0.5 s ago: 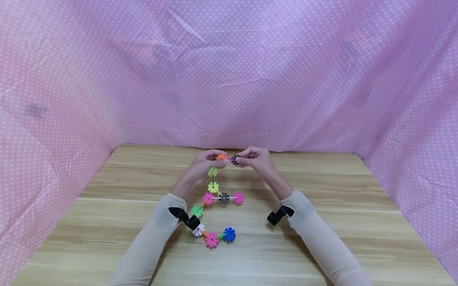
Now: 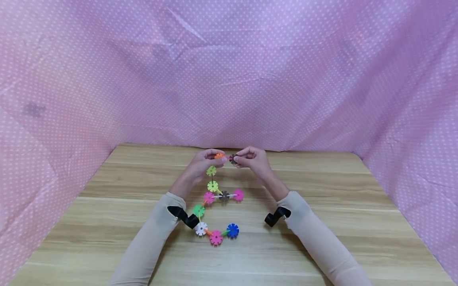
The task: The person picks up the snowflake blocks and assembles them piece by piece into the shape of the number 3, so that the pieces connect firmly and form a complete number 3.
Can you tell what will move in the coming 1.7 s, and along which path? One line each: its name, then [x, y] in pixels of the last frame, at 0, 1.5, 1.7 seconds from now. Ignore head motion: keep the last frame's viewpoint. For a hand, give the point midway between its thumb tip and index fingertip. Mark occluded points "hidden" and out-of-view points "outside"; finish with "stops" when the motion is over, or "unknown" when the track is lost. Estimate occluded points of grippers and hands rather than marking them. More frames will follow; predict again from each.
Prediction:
colorful snowflake block number 3: [210, 196] [226, 190] hidden
left hand: [222, 157] [210, 198] unknown
right hand: [233, 157] [257, 155] unknown

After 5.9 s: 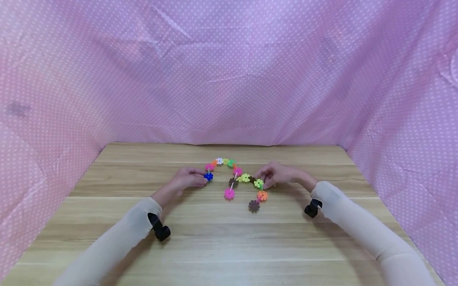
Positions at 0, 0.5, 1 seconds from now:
colorful snowflake block number 3: [238, 172] [243, 173] [248, 177]
left hand: [204, 179] [210, 170] [217, 168]
right hand: [258, 185] [259, 192] [256, 201]

